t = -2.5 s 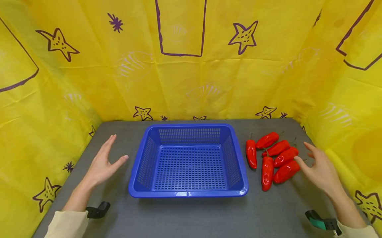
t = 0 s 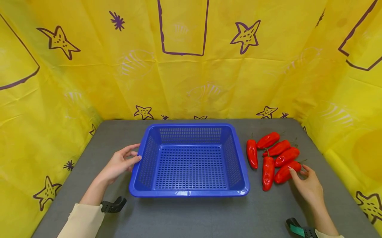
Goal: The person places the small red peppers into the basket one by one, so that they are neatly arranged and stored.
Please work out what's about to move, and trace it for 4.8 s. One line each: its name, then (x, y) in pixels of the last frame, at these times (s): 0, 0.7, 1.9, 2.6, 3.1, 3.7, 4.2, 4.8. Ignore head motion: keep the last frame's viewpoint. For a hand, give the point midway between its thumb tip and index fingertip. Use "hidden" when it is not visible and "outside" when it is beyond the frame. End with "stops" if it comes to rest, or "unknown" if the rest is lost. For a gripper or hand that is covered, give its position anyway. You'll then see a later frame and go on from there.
small red pepper: (287, 173) (287, 172) (291, 174) (290, 169) (283, 162) (274, 153) (266, 145) (251, 137)
right hand: (300, 169) (296, 166) (298, 167) (294, 160) (286, 151) (276, 140) (267, 133) (251, 124)

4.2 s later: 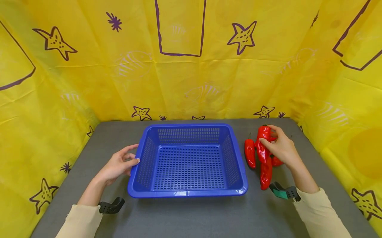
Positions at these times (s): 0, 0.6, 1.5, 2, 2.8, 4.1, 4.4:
small red pepper: (263, 145) (249, 137) (226, 135) (212, 138) (195, 144) (172, 155) (168, 158)
right hand: (264, 132) (249, 124) (224, 124) (210, 127) (191, 133) (168, 146) (164, 150)

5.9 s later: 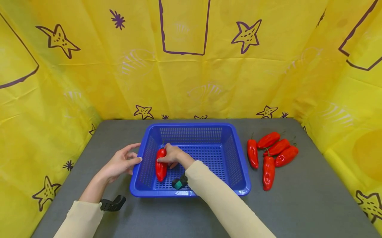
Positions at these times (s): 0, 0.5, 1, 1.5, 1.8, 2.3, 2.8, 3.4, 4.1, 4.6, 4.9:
right hand: (158, 157) (157, 157) (160, 152) (160, 147) (160, 146) (165, 142) (174, 137) (191, 136) (215, 137) (242, 131) (255, 132)

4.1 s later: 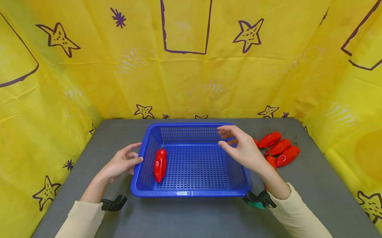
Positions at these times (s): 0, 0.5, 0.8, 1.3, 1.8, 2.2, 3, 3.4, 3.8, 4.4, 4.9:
small red pepper: (271, 163) (271, 163) (271, 163) (271, 163) (271, 163) (271, 163) (271, 163) (271, 163) (271, 163) (269, 173) (269, 173)
right hand: (217, 137) (244, 131) (257, 132) (268, 139) (275, 147) (278, 154) (277, 163) (276, 165) (274, 165) (271, 164) (271, 164)

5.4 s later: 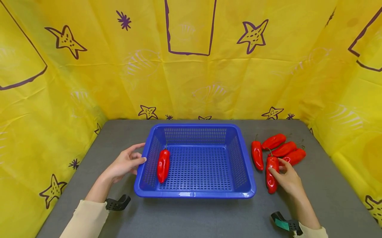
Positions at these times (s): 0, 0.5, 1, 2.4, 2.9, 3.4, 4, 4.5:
small red pepper: (272, 175) (273, 172) (270, 168) (264, 145) (255, 140) (244, 136) (230, 136) (220, 137)
right hand: (274, 165) (275, 162) (273, 157) (265, 133) (257, 127) (244, 125) (230, 123) (218, 126)

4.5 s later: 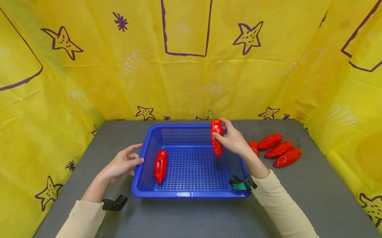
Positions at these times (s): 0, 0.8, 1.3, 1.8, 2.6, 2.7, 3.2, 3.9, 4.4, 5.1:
small red pepper: (217, 138) (202, 141) (195, 144) (189, 148) (182, 155) (182, 155) (180, 159) (176, 163) (175, 165) (172, 166)
right hand: (215, 126) (198, 130) (191, 134) (184, 138) (176, 146) (177, 146) (175, 150) (172, 154) (171, 156) (168, 157)

